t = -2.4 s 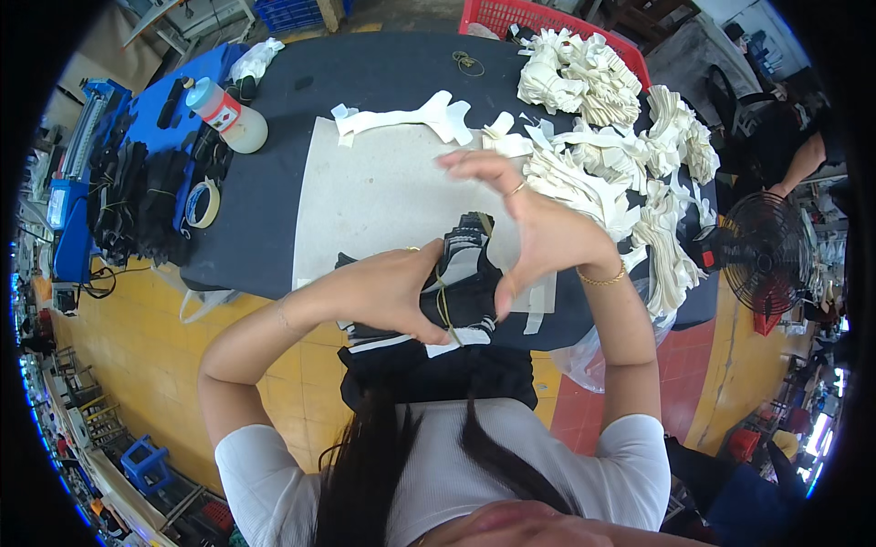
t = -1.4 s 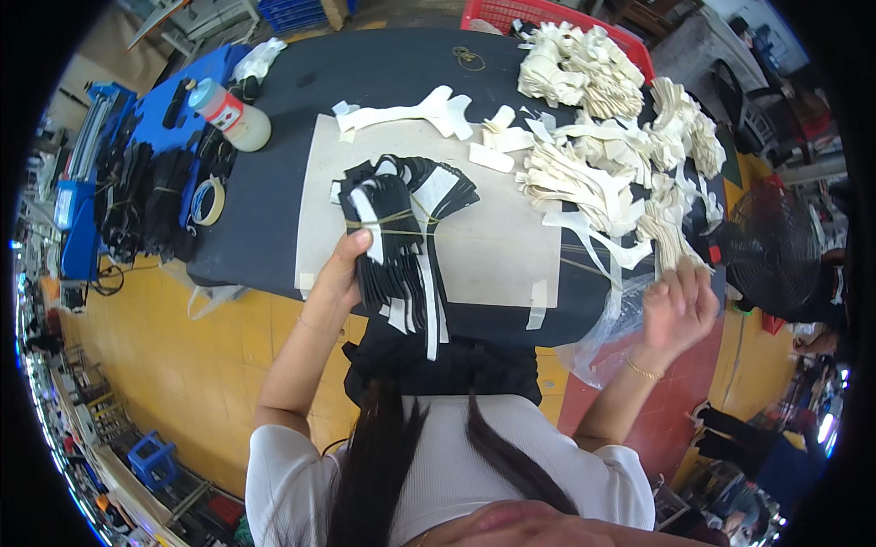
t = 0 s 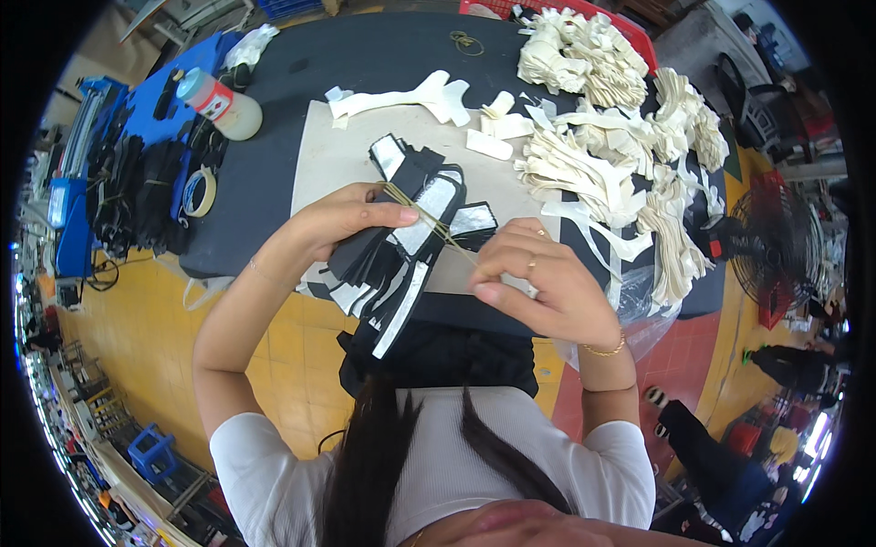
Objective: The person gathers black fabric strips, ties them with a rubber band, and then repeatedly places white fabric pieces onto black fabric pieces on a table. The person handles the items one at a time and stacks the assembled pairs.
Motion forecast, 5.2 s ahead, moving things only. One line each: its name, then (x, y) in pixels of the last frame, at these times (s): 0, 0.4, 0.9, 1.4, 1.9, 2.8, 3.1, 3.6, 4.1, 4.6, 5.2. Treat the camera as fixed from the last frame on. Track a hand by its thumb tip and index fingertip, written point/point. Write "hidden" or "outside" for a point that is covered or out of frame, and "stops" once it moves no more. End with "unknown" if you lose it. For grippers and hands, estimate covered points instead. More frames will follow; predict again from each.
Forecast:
black and white fabric bundle: (404, 235) (367, 209) (417, 203) (411, 178) (475, 40) (520, 16) stops
large stack of curved black fabric pieces: hidden hidden hidden hidden hidden hidden hidden (115, 194) (125, 184) (130, 174) (128, 189)
yellow rubber band: hidden hidden hidden hidden hidden hidden hidden (111, 202) hidden hidden (130, 194)
left hand: (417, 211)/(415, 203) (385, 196)/(397, 190) (434, 210)/(439, 186) (401, 168)/(426, 159) (349, 116)/(362, 114) (403, 147)/(404, 140) (395, 123)/(399, 117) (121, 222)/(110, 223) (124, 187)/(105, 187) (133, 193)/(115, 183) (122, 190)/(107, 184)
right hand: (478, 291)/(481, 288) (453, 251)/(480, 199) (515, 230)/(521, 191) (496, 175)/(508, 153) outside outside outside (428, 199)/(415, 167) (365, 268)/(353, 257) stops

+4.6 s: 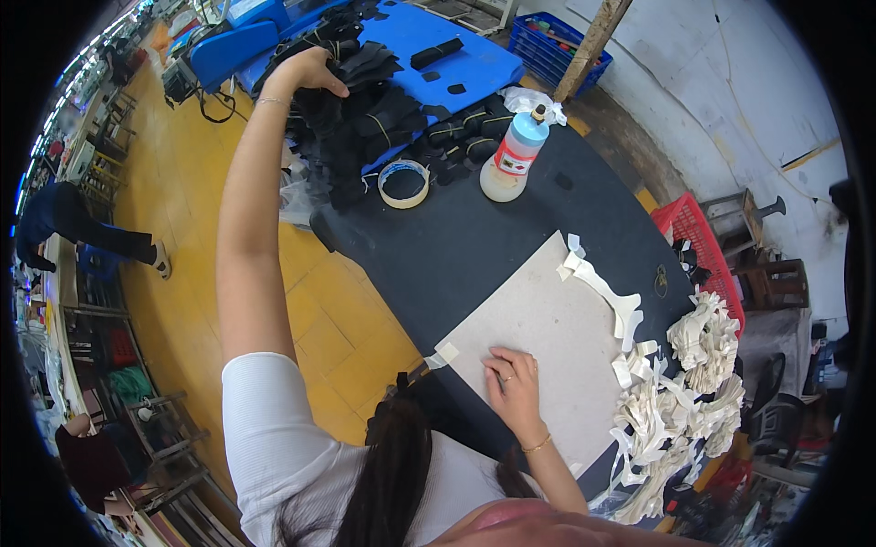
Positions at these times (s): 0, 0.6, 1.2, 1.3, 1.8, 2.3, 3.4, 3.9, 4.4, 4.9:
large stack of curved black fabric pieces: (349, 74) (335, 84) (433, 250) (503, 313) (552, 382) (574, 373) (561, 411) (548, 487) (533, 401) (523, 382)
yellow rubber band: hidden (332, 90) (445, 244) (528, 331) (575, 388) (582, 383) (603, 463) (675, 387) (655, 352) (668, 315)
small bundle of oval black pieces: hidden hidden hidden hidden hidden hidden (605, 420) (588, 403) (567, 383) (572, 356)
left hand: (338, 95)/(326, 61) (334, 81)/(319, 54) (365, 245)/(443, 171) (486, 320)/(521, 232) (497, 303)/(501, 266) (584, 393)/(589, 340) (548, 440)/(575, 396) (514, 492)/(572, 444) (495, 391)/(594, 371) (509, 373)/(565, 354)
right hand: (488, 372)/(487, 364) (488, 374)/(488, 367) (530, 358)/(500, 313) (572, 360)/(518, 318) (580, 390)/(600, 349) (639, 366)/(661, 332) (589, 479)/(597, 474) (663, 376)/(655, 378) (650, 346)/(654, 342) (663, 321)/(666, 316)

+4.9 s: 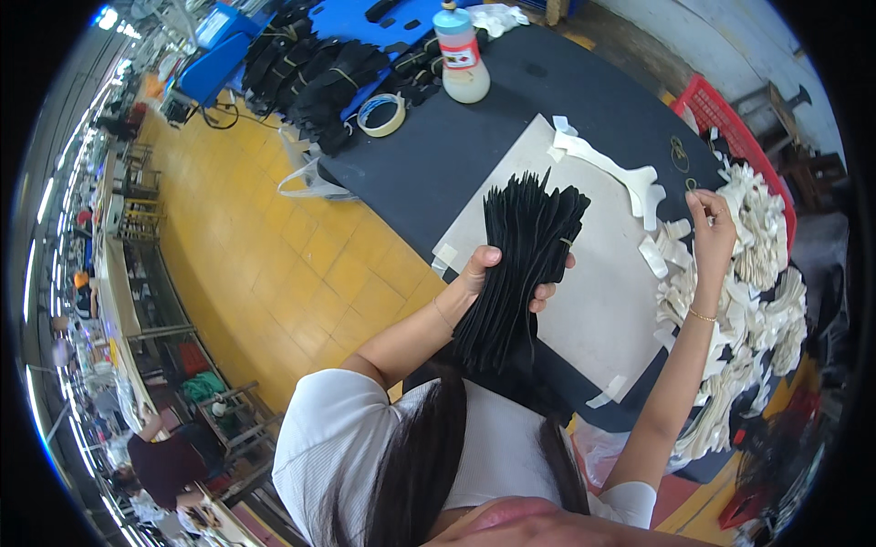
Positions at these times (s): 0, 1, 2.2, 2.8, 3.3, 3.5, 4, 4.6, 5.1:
large stack of curved black fabric pieces: (517, 267) (476, 249) (461, 256) (472, 255) (456, 256) (450, 254) (436, 246) (421, 221) (440, 184)
yellow rubber band: (691, 186) (671, 166) (664, 166) stops
small bundle of oval black pieces: (568, 230) (521, 213) (505, 218) (522, 221) (506, 215) (498, 215) (505, 225) (486, 178) (564, 81)
left hand: (493, 253)/(566, 233) (437, 246)/(538, 195) (419, 252)/(523, 191) (449, 280)/(522, 217) (412, 266)/(516, 211) (405, 262)/(519, 214) (400, 267)/(522, 206) (405, 194)/(480, 158) (404, 184)/(504, 135)
right hand: (689, 196)/(693, 192) (680, 155)/(690, 158) (541, 225)/(552, 195) (520, 247)/(545, 170) (497, 238)/(531, 166) (494, 235)/(531, 160) (513, 248)/(557, 149) (497, 215)/(474, 203) (584, 108)/(568, 74)

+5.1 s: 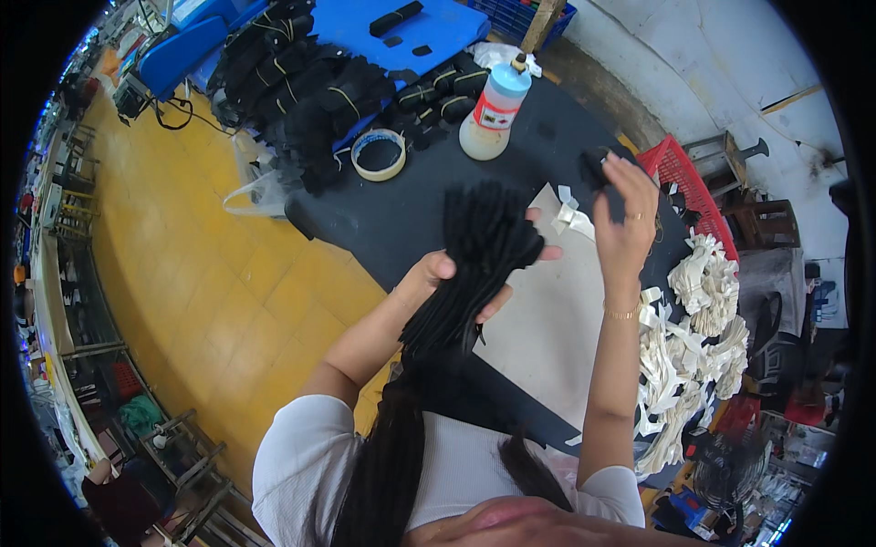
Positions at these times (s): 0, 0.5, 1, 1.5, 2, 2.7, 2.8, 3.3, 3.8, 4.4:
large stack of curved black fabric pieces: (474, 267) (551, 232) (518, 284) (539, 309) (528, 302) (522, 280) (519, 279) (527, 286) (531, 296) (520, 290)
small bundle of oval black pieces: (597, 170) (580, 158) stops
banded bundle of black strips: (396, 19) (396, 19) (396, 19) (396, 19) (384, 8) (364, 40) (375, 51) (458, 190) (465, 199) (454, 214)
left hand: (447, 272)/(532, 215) (557, 232)/(592, 233) (561, 213)/(572, 224) (572, 227)/(597, 230) (569, 224)/(590, 231) (577, 240)/(589, 239) (570, 238)/(587, 239) (569, 246)/(575, 253) (571, 250)/(568, 258) (561, 256)/(564, 250)
right hand: (605, 195)/(607, 167) (606, 158)/(601, 144) (328, 11)/outside (369, 44)/(376, 31) (384, 6)/outside (390, 57)/(410, 48) (401, 68)/(421, 57) (479, 203)/(473, 195) (445, 180)/(456, 173) (458, 181)/(459, 177)

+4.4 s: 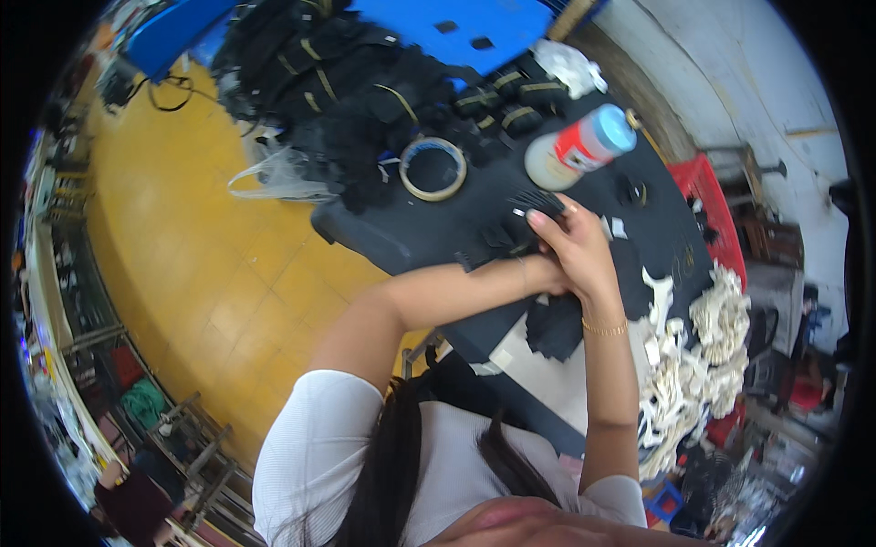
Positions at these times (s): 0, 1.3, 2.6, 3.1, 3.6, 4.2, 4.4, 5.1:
banded bundle of black strips: hidden hidden (288, 19) (290, 19) (301, 15) (298, 15) (302, 13) (313, 16)
left hand: (607, 293)/(606, 281) (628, 264)/(644, 267) (634, 260)/(651, 255) (633, 264)/(651, 260) (633, 266)/(651, 260) (636, 277)/(652, 267) stops
right hand: (525, 215)/(523, 206) outside (272, 22)/(299, 9) (275, 20)/(300, 10) (285, 23)/(306, 14) (301, 17)/(322, 11) (303, 15)/(326, 10) (325, 26)/(296, 8)

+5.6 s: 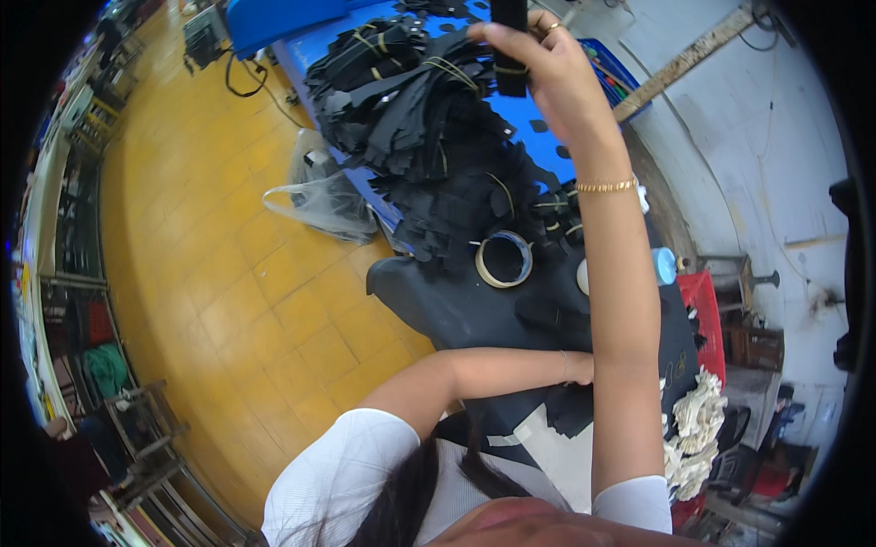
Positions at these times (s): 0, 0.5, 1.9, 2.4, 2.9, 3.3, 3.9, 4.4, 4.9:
large stack of curved black fabric pieces: (571, 408) (560, 413) (573, 410) (574, 403) (563, 405) (617, 373) (595, 375) (614, 398) (615, 427)
banded bundle of black strips: (554, 319) (554, 319) (532, 311) (513, 165) hidden hidden hidden hidden hidden
banded bundle of black strips: (511, 55) (584, 377) (669, 333) stops
left hand: (632, 390)/(642, 372) (613, 404)/(619, 379) (615, 413)/(628, 392) (614, 410)/(625, 386) (620, 397)/(631, 371) (610, 401)/(618, 377) (597, 400)/(604, 362) (603, 427)/(618, 385) (610, 436)/(613, 423)
right hand: (493, 19)/(485, 21) (595, 404)/(600, 368) (552, 298)/(555, 280) (535, 187)/(523, 158) (466, 102)/(429, 57) (547, 435)/(532, 398) (602, 479)/(611, 455) (615, 477)/(618, 468) (609, 483)/(614, 474)

